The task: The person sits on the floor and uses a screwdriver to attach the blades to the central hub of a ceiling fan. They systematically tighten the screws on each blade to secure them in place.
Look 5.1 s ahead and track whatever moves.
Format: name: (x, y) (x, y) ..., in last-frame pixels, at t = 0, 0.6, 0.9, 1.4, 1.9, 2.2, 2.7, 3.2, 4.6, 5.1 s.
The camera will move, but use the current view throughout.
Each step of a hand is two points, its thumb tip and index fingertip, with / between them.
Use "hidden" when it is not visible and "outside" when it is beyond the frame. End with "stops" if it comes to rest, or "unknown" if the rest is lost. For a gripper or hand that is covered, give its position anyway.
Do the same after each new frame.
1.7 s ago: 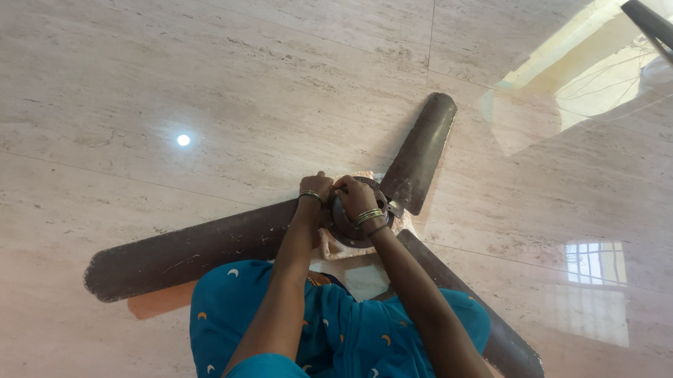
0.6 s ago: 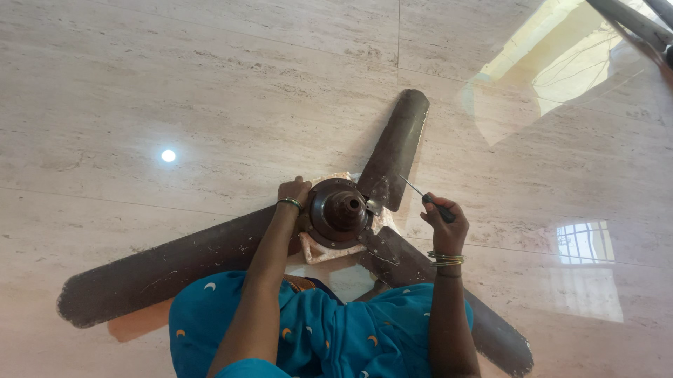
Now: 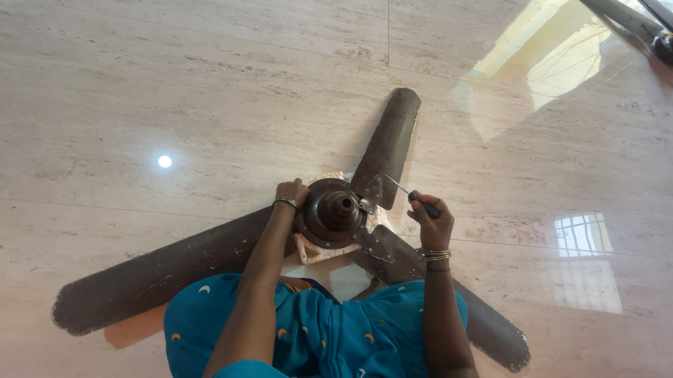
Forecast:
left hand: (301, 190)/(300, 193) (297, 189)/(297, 190) (297, 190)/(299, 191) (288, 209)/(293, 193) (295, 194)/(297, 193) (295, 193)/(299, 190) (297, 190)/(299, 190) (296, 191)/(296, 191) (298, 190)/(300, 186) (288, 209)/(293, 195)

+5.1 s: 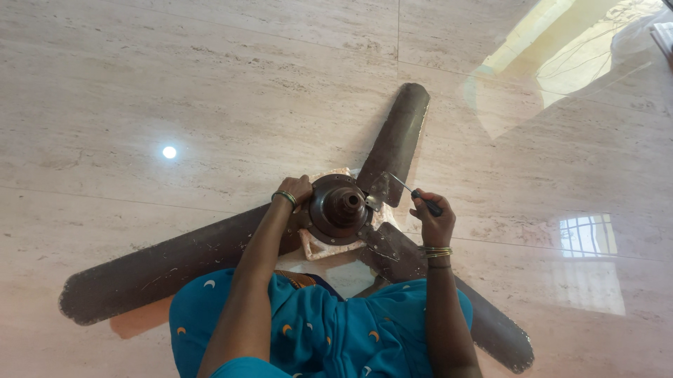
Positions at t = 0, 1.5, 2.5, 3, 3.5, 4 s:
black-handled screwdriver: (417, 195) (403, 195) hidden hidden (433, 243) hidden
small metal screw: hidden (312, 204) (324, 229) (330, 230) (325, 229) hidden
left hand: (294, 205)/(299, 191) (310, 207)/(314, 201) (326, 230)/(327, 231) (330, 233)/(332, 236) (322, 228)/(331, 228) (313, 216)/(335, 221)
right hand: (418, 199)/(422, 195) (409, 199)/(412, 191) (330, 237)/(333, 230) (339, 238)/(335, 226) (402, 216)/(408, 199) (335, 241)/(334, 230)

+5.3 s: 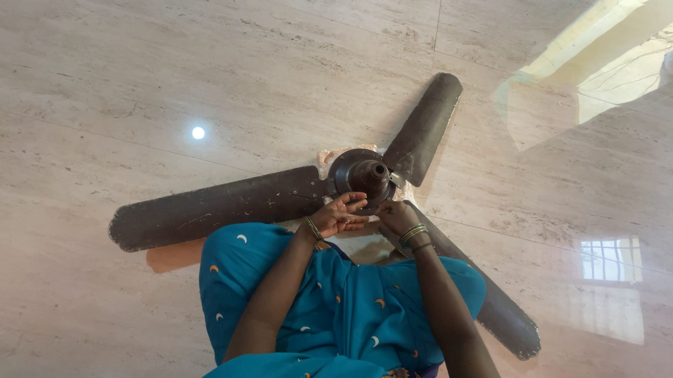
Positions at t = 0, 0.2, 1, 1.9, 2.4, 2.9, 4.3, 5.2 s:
left hand: (351, 218)/(361, 196) (355, 217)/(364, 195) (348, 218)/(356, 187) (337, 185)/(344, 200) (347, 189)/(358, 196) (327, 180)/(354, 186) (324, 178)/(340, 173) (329, 182)/(358, 194)
right hand: (377, 213)/(376, 211) (380, 211)/(374, 187) (370, 220)/(377, 182) (359, 213)/(355, 196) (352, 226)/(355, 192) (357, 231)/(352, 202) (355, 219)/(347, 208) (358, 216)/(365, 182)

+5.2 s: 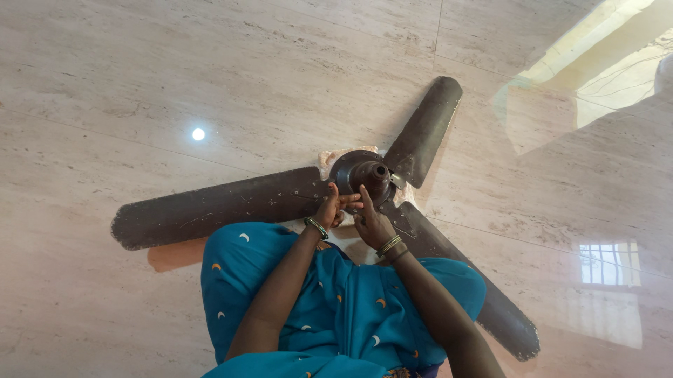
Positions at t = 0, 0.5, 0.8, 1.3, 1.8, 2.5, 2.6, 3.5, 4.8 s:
black-handled screwdriver: hidden hidden (404, 245) hidden hidden (380, 224) (379, 223) (378, 226) (387, 221)
left hand: (329, 184)/(357, 197) (330, 184)/(357, 194) (331, 183)/(350, 191) (342, 196)/(352, 200) (343, 194)/(355, 206) (350, 199)/(354, 200) (349, 196)/(351, 199) (362, 212)/(363, 201) (354, 202)/(353, 195)
right hand: (358, 219)/(365, 185) (360, 220)/(364, 189) (371, 222)/(370, 210) (362, 206)/(362, 202) (365, 202)/(362, 192) (382, 190)/(380, 212) (380, 189)/(379, 211) (388, 184)/(367, 192) (399, 188)/(378, 175)

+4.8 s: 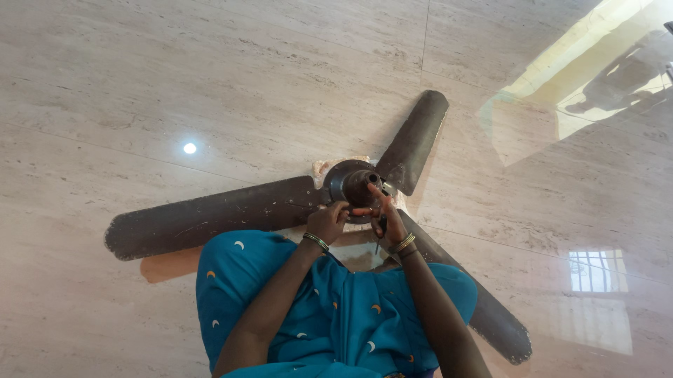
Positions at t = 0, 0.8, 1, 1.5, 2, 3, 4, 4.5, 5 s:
black-handled screwdriver: (381, 230) (375, 237) hidden hidden hidden (436, 222) (416, 217) (402, 205) hidden
dark brown fan blade: (413, 143) (413, 143) (413, 143) (413, 143) (413, 143) (413, 143) (411, 137) (389, 120) (374, 115)
left hand: (348, 212)/(346, 205) (350, 208)/(347, 210) (348, 201)/(342, 206) (349, 207)/(347, 206) (350, 215)/(345, 202) (339, 214)/(342, 207) (342, 175)/(346, 169) (354, 186)/(360, 182) (353, 189)/(360, 180)
right hand: (391, 198)/(371, 185) (376, 206)/(360, 193) (348, 228)/(356, 195) (348, 235)/(347, 209) (380, 218)/(386, 204) (423, 185)/(423, 179) (411, 189)/(410, 190) (393, 169)/(393, 172) (384, 168)/(386, 169)

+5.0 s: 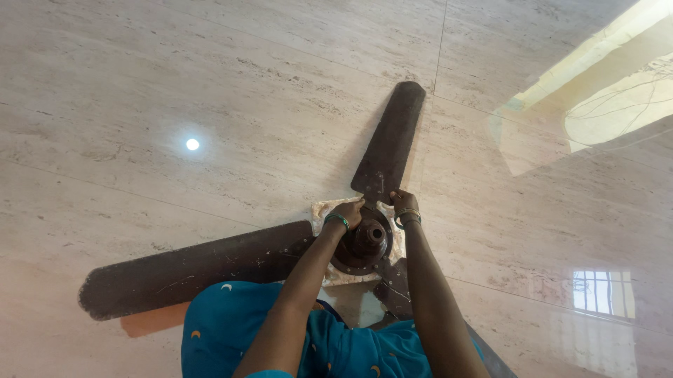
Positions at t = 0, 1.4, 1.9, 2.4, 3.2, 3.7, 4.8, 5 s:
black-handled screwdriver: hidden (434, 263) hidden hidden hidden hidden (410, 226) hidden
dark brown fan blade: (389, 142) (387, 145) (387, 145) (387, 145) (384, 140) (387, 107) (393, 114) (393, 115)
small metal screw: hidden hidden (369, 223) (395, 227) (397, 220) (394, 216) (379, 206) hidden
left hand: (356, 210)/(363, 200) (349, 208)/(357, 197) (360, 221)/(362, 212) (366, 211)/(370, 211) (359, 184)/(355, 189) (357, 181)/(356, 179) stops
right hand: (390, 191)/(392, 191) (422, 221)/(417, 224) (374, 235)/(375, 224) (397, 227)/(397, 220) (398, 220)/(400, 221) (395, 220)/(396, 215) (378, 215)/(374, 210) (378, 214)/(375, 210)

